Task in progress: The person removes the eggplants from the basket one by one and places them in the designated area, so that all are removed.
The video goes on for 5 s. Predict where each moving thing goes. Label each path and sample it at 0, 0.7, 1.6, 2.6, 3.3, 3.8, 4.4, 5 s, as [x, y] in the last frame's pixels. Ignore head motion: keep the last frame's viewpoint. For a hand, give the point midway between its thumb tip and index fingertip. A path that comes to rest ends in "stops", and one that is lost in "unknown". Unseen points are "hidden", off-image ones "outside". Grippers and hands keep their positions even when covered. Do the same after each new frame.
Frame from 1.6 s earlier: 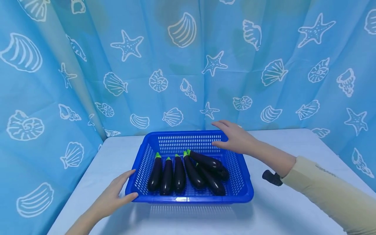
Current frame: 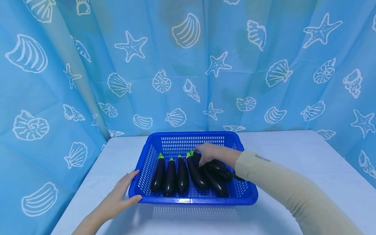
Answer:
dark purple eggplant with green stem: [210, 163] [210, 161] [218, 143] [251, 136] [254, 148] [254, 156] [254, 161] [254, 161]
right hand: [199, 156] [200, 154] [212, 134] [246, 125] [250, 137] [250, 145] [251, 151] [252, 147]

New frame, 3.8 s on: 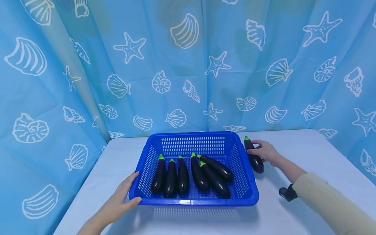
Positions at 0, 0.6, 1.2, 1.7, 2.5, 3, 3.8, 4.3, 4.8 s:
right hand: [250, 145] [252, 151] [253, 147] [255, 133] [235, 124] [216, 131] [203, 142] [203, 152] [207, 157]

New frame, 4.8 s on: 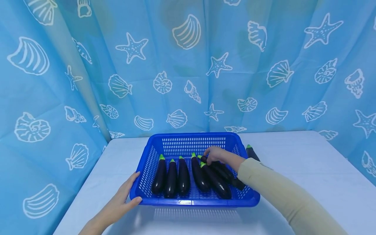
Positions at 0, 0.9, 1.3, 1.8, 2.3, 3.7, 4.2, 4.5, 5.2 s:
dark purple eggplant with green stem: [219, 168] [215, 162] [218, 152] [234, 145] [254, 145] [269, 162] stops
right hand: [208, 158] [208, 150] [213, 138] [228, 130] [247, 129] [263, 149] [264, 151] [265, 149] [257, 136]

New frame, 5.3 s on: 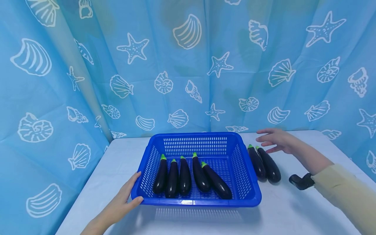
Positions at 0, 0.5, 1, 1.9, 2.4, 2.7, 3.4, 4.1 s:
right hand: [256, 134] [234, 135] [216, 139] [203, 148] [202, 154] [203, 158] [205, 164] [206, 164]

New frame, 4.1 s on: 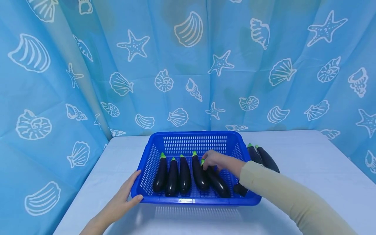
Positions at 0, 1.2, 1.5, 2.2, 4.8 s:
dark purple eggplant with green stem: [217, 180] [229, 158] [242, 155] [274, 152] [284, 161]
right hand: [205, 163] [219, 135] [232, 132] [262, 132] unknown

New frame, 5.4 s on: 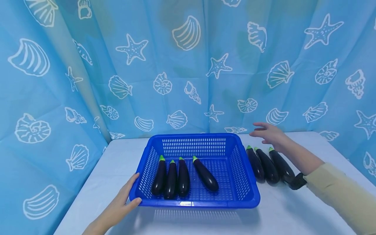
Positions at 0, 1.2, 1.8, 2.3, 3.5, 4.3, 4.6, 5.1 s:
dark purple eggplant with green stem: [206, 174] [206, 174] [206, 174] [206, 174] [206, 173] [210, 160] [220, 156] [235, 152]
right hand: [252, 128] [208, 133] [197, 144] [197, 154] [200, 161] [204, 146] [213, 141] [229, 137]

